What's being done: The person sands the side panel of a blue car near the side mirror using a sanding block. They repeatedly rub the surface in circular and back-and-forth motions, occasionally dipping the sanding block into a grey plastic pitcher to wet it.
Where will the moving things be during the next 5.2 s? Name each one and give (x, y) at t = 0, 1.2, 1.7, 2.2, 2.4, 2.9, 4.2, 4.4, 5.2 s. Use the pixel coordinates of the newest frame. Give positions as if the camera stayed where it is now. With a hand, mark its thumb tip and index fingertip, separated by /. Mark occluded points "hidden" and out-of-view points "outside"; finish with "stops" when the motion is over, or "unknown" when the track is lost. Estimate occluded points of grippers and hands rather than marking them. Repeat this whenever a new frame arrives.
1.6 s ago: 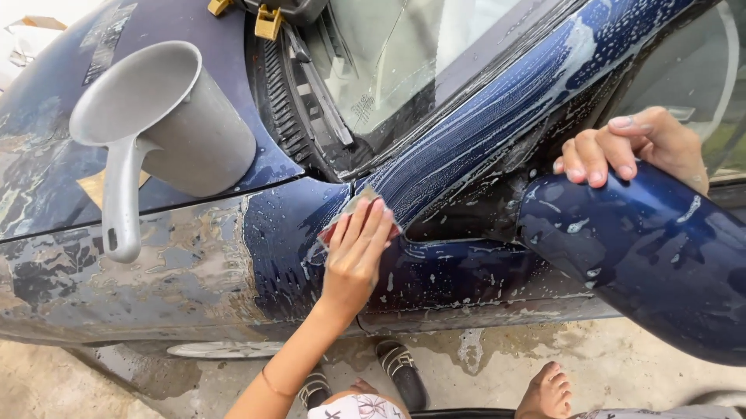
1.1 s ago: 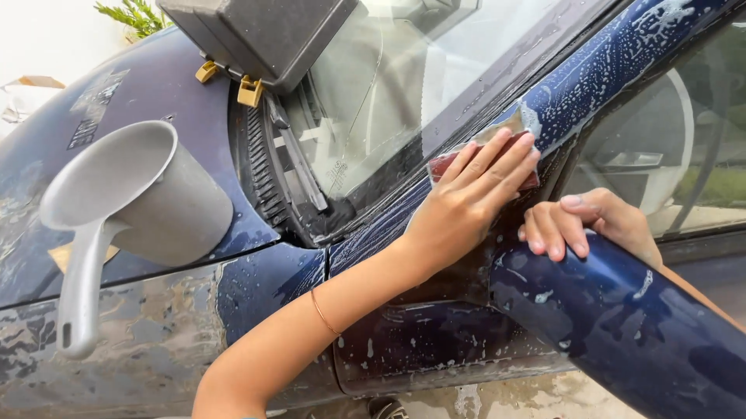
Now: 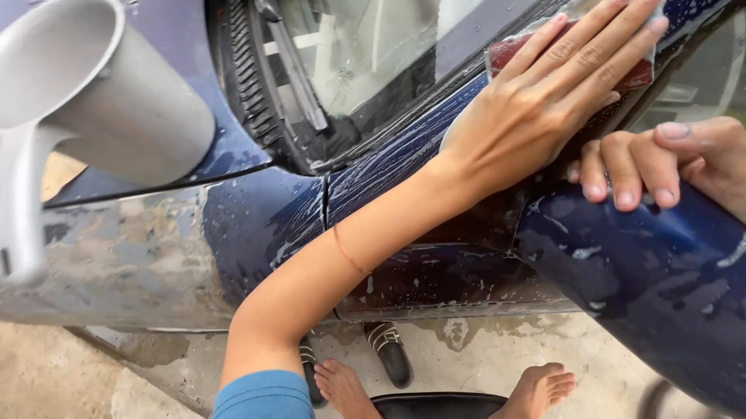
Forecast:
red folded sandpaper: (571, 52) (575, 87) (565, 86) (504, 118) (474, 114) (464, 121) (392, 163) (376, 187) (345, 262)
left hand: (602, 80)/(654, 28) (580, 106)/(631, 62) (584, 126)/(572, 58) (507, 140)/(461, 57) (479, 143)/(447, 61) (465, 131)/(414, 78) (290, 178)/(305, 164) (283, 178)/(300, 174) (287, 176)/(304, 176)
right hand: (669, 135)/(667, 207) (692, 159)/(661, 169) (669, 102)/(628, 123) (574, 143)/(530, 72) (540, 141)/(490, 88) (513, 119)/(487, 87) (364, 172)/(366, 134) (353, 199)/(350, 168) (316, 294)/(324, 243)

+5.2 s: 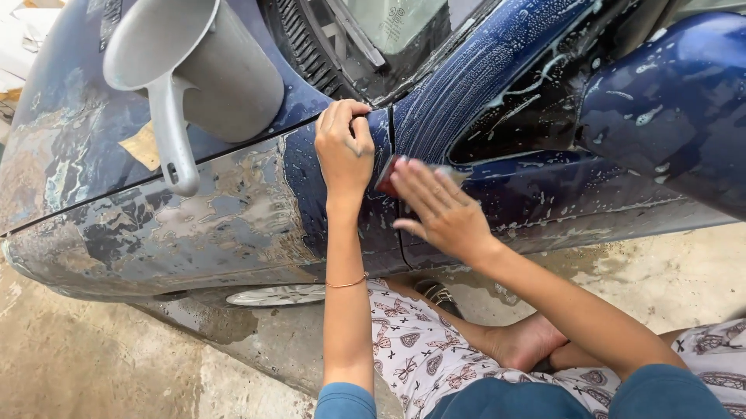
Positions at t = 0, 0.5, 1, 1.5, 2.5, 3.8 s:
red folded sandpaper: (417, 178) (427, 123) (417, 133) (419, 140) (434, 102) (450, 34)
left hand: (354, 118)/(369, 116) (352, 120)/(369, 114) (355, 123)/(369, 116) (356, 127)/(370, 115) (354, 130)/(367, 120) (300, 122)/(293, 96)
right hand: (390, 221)/(394, 170) (392, 175)/(403, 102) (375, 183)/(392, 117) (378, 206)/(386, 151) (407, 128)/(413, 74) (185, 75)/(171, 71)

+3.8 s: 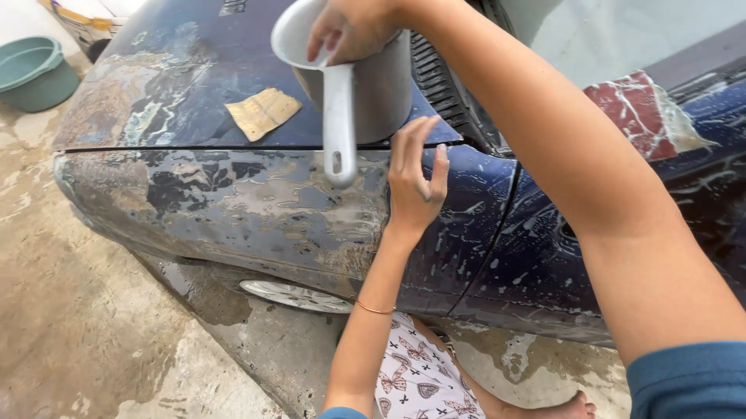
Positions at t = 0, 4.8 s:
red folded sandpaper: (639, 116) (647, 141)
left hand: (437, 146)/(437, 120) (664, 179)/(663, 122)

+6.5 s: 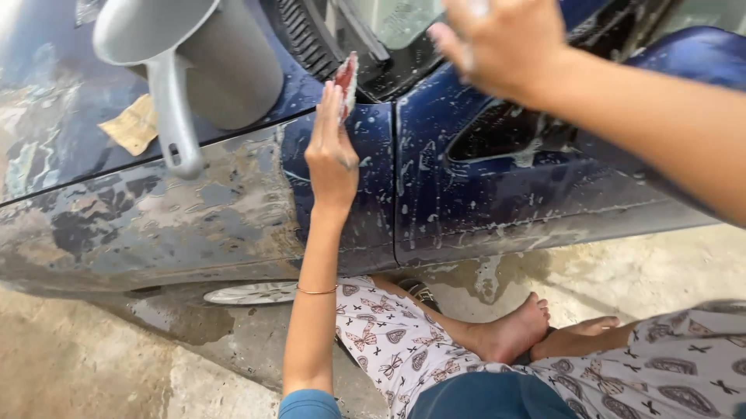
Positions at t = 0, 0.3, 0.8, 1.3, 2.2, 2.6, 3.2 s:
red folded sandpaper: (346, 86) (344, 83) (347, 86) (345, 87) (342, 65) stops
soapy sponge: hidden (411, 93) (439, 68) (502, 22) (434, 186) (420, 183) (536, 53)
left hand: (338, 123)/(333, 92) (338, 120)/(334, 93) (344, 124)/(340, 93) (347, 122)/(343, 92) (370, 97)/(367, 90) (385, 99)/(377, 106) (383, 101)/(380, 107)

